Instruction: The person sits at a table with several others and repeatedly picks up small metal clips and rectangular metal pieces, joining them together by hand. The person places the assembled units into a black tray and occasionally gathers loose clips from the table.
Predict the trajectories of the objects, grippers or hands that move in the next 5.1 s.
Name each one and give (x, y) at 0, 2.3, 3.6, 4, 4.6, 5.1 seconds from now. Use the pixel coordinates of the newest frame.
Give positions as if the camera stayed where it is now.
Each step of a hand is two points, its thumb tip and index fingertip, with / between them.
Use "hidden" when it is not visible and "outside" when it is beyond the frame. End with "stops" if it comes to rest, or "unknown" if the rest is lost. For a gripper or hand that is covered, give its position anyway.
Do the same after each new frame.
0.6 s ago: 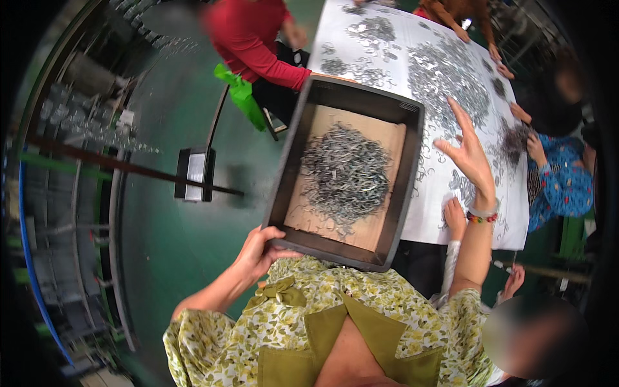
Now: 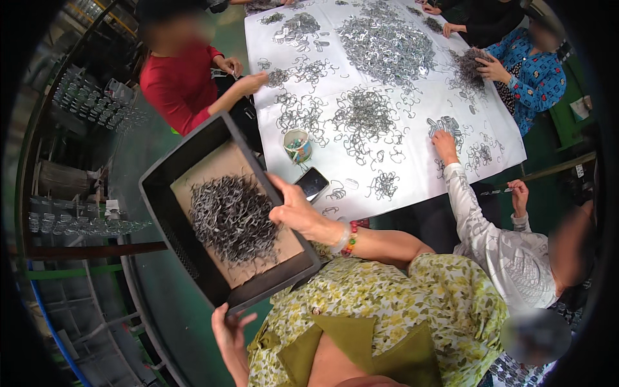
black plastic tray with clips: (230, 213) hidden hidden hidden (242, 348) (251, 348)
right hand: (273, 215)/(259, 173) (385, 110)/(385, 103) (391, 149)/(397, 130) (352, 123)/(359, 106) (355, 154)/(349, 124) (365, 202)/(339, 170)

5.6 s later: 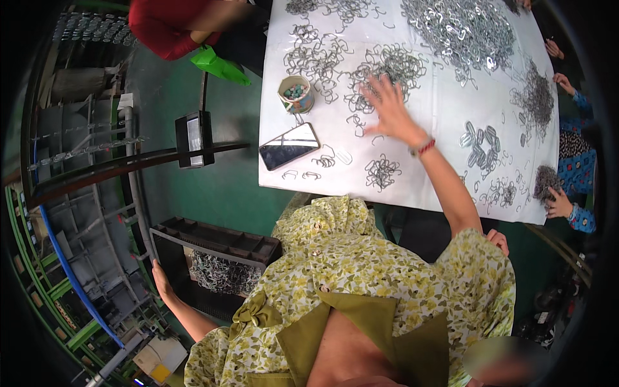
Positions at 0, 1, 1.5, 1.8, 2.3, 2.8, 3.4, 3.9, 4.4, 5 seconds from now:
black plastic tray with clips: (215, 268) (215, 266) (208, 259) (214, 249) (190, 224) (191, 195) (260, 179) (257, 173) (224, 205) (239, 247)
bunch of metal wire clips: (387, 77) (380, 84) (378, 70) (378, 63) (397, 83) (406, 73) (188, 145) hidden hidden hidden
left hand: (154, 259)/(160, 261) (156, 261)/(162, 262) (148, 248)/(154, 252) (148, 233)/(154, 238) (147, 195)/(150, 199) (162, 159)/(162, 160) (206, 113)/(208, 117) (205, 112)/(207, 116) (171, 159)/(172, 156) (239, 277)/(240, 274)
right hand: (368, 130)/(363, 87) (363, 87)/(375, 66) (362, 85)/(367, 67) (367, 73)/(371, 63) (397, 68)/(391, 68) (408, 58)/(399, 59) (219, 85)/(218, 97) (253, 166)/(255, 123) (260, 194)/(250, 172) (251, 224)/(239, 209)

